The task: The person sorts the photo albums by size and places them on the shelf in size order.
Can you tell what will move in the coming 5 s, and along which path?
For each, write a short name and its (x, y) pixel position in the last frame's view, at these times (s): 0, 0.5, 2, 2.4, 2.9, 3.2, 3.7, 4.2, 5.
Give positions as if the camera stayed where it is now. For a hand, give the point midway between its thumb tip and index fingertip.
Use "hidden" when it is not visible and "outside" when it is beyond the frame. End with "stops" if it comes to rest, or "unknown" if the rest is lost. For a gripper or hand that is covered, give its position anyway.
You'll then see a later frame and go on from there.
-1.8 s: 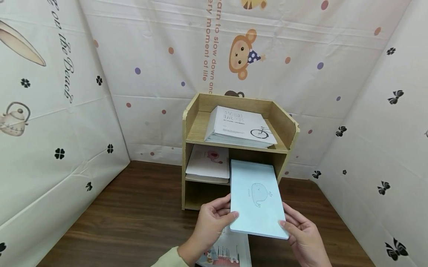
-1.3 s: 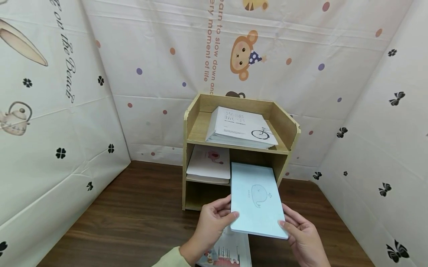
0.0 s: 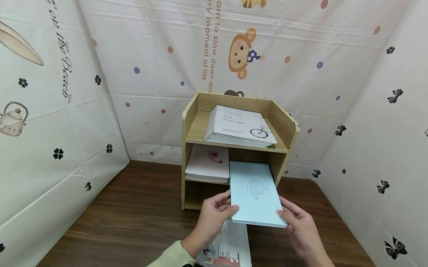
stack of light blue albums: (255, 192) (255, 189) (253, 182) (252, 180) (252, 180) (253, 179) (253, 178) (252, 175) (251, 172)
left hand: (238, 200) (238, 199) (235, 190) (235, 189) (235, 190) (236, 195) (237, 196) (237, 193) (236, 191)
right hand: (280, 207) (279, 203) (276, 194) (275, 192) (275, 192) (275, 197) (274, 201) (274, 198) (274, 195)

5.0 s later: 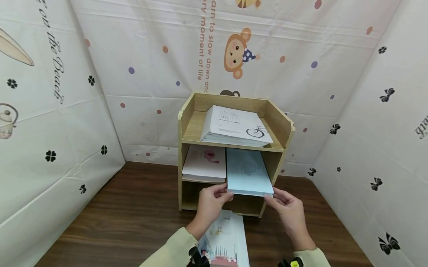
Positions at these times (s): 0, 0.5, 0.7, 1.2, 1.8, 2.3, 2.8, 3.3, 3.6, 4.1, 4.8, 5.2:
left hand: (233, 191) (233, 188) (233, 187) (233, 186) (231, 188) (226, 197) (216, 209) (205, 219) (198, 225) (200, 235) (204, 232) (207, 231)
right hand: (270, 194) (270, 192) (271, 191) (270, 189) (270, 191) (263, 201) (259, 212) (254, 226) (252, 233) (250, 236) stops

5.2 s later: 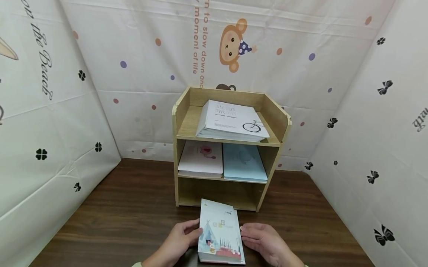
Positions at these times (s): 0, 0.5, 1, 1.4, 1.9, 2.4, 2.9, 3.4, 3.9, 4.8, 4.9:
stack of small albums with tent illustration: (221, 231) (220, 230) (219, 227) (219, 225) (218, 223) (218, 221) (217, 218) (218, 214) (219, 212) stops
left hand: (204, 228) (203, 229) (198, 231) (198, 230) (200, 230) (200, 229) (201, 227) (203, 223) (204, 221) stops

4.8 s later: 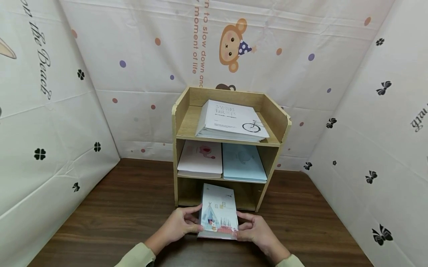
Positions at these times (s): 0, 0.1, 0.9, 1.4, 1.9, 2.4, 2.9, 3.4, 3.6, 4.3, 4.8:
stack of small albums with tent illustration: (219, 211) (219, 210) (218, 206) (219, 204) (219, 202) (219, 200) (220, 199) (219, 197) stops
left hand: (204, 219) (204, 218) (205, 215) (205, 213) (205, 211) (206, 209) (206, 207) (206, 205) stops
right hand: (236, 227) (236, 226) (236, 222) (236, 221) (236, 219) (236, 216) (236, 214) (235, 212) stops

